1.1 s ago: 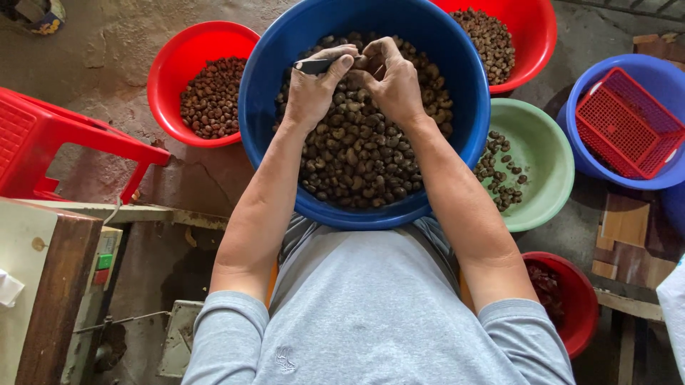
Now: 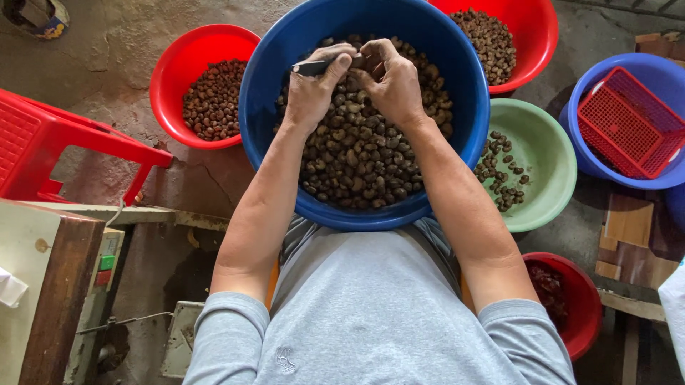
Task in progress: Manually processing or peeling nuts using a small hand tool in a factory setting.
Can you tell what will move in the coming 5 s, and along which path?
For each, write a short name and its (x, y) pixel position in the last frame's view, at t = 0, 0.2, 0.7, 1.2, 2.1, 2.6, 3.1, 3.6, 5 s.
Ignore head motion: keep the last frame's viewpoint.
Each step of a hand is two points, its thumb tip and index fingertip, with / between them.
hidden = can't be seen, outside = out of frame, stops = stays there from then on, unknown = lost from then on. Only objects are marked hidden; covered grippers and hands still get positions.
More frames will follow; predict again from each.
left hand: (350, 60)/(353, 53) (351, 61)/(356, 56) (347, 59)/(351, 51) (343, 57)/(348, 49) (346, 59)/(351, 48) (346, 57)/(351, 48) (347, 58)/(352, 49) (347, 56)/(352, 49) (342, 72)/(343, 66)
right hand: (355, 75)/(364, 52) (355, 73)/(363, 51) (354, 74)/(362, 55) (353, 67)/(351, 65) (354, 70)/(358, 41) (361, 70)/(359, 44) (361, 71)/(358, 43) (362, 74)/(357, 44) (523, 104)/(546, 87)

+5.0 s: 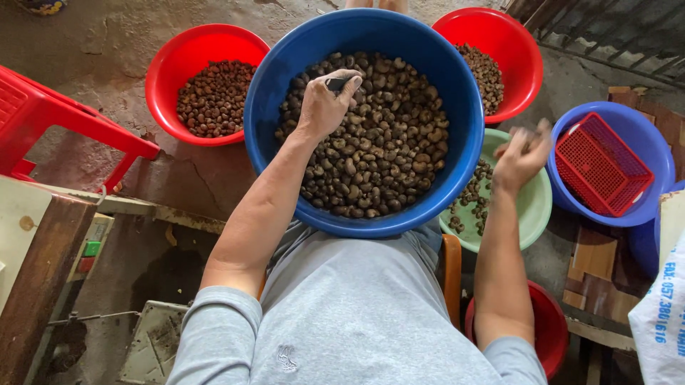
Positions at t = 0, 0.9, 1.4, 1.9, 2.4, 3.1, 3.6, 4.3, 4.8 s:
brown cashew nut: hidden hidden hidden (367, 98) (370, 80) stops
right hand: (519, 134)/(541, 121) (366, 124)/(365, 116) (360, 128)/(357, 114) (366, 107)/(364, 90) (370, 87)/(373, 76) (370, 92)/(377, 78) stops

